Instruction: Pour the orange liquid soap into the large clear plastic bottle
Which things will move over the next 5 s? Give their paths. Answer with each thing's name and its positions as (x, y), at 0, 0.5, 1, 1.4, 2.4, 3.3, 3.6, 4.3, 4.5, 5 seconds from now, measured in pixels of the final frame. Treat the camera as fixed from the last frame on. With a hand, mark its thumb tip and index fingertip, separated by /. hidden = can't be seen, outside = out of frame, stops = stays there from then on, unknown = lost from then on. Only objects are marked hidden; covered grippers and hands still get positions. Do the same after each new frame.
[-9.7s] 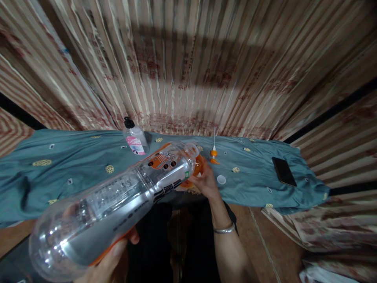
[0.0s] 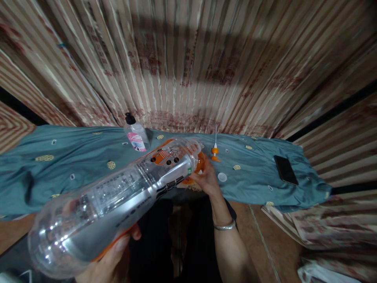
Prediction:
right hand: (182, 171)/(190, 154) (182, 170)/(191, 154) (183, 170)/(191, 154) (194, 162)/(191, 154) (194, 162)/(191, 154) (192, 166)/(191, 154) (186, 168)/(190, 154) (181, 171)/(191, 153) stops

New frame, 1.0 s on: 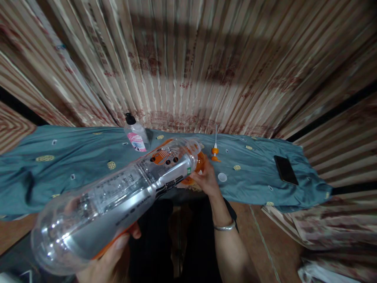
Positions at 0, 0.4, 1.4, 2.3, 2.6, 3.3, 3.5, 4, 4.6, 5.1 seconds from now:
left hand: (129, 225)/(102, 210) (130, 224)/(101, 202) unknown
right hand: (183, 170)/(190, 154) (194, 162)/(191, 154) (194, 162)/(190, 154) (192, 166)/(191, 154) (186, 168)/(190, 154) (181, 171)/(191, 153) stops

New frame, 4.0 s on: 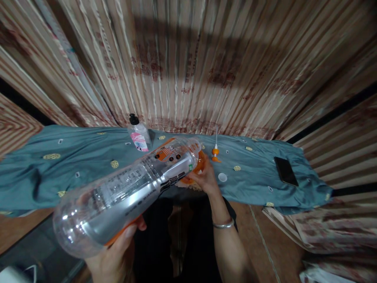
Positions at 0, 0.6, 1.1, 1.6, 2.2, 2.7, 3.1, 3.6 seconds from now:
left hand: (141, 215)/(101, 197) (141, 215)/(99, 191) (139, 215)/(110, 198) (140, 214)/(116, 198) (137, 213)/(110, 192) (141, 215)/(109, 192) (140, 214)/(106, 190) (139, 215)/(106, 193)

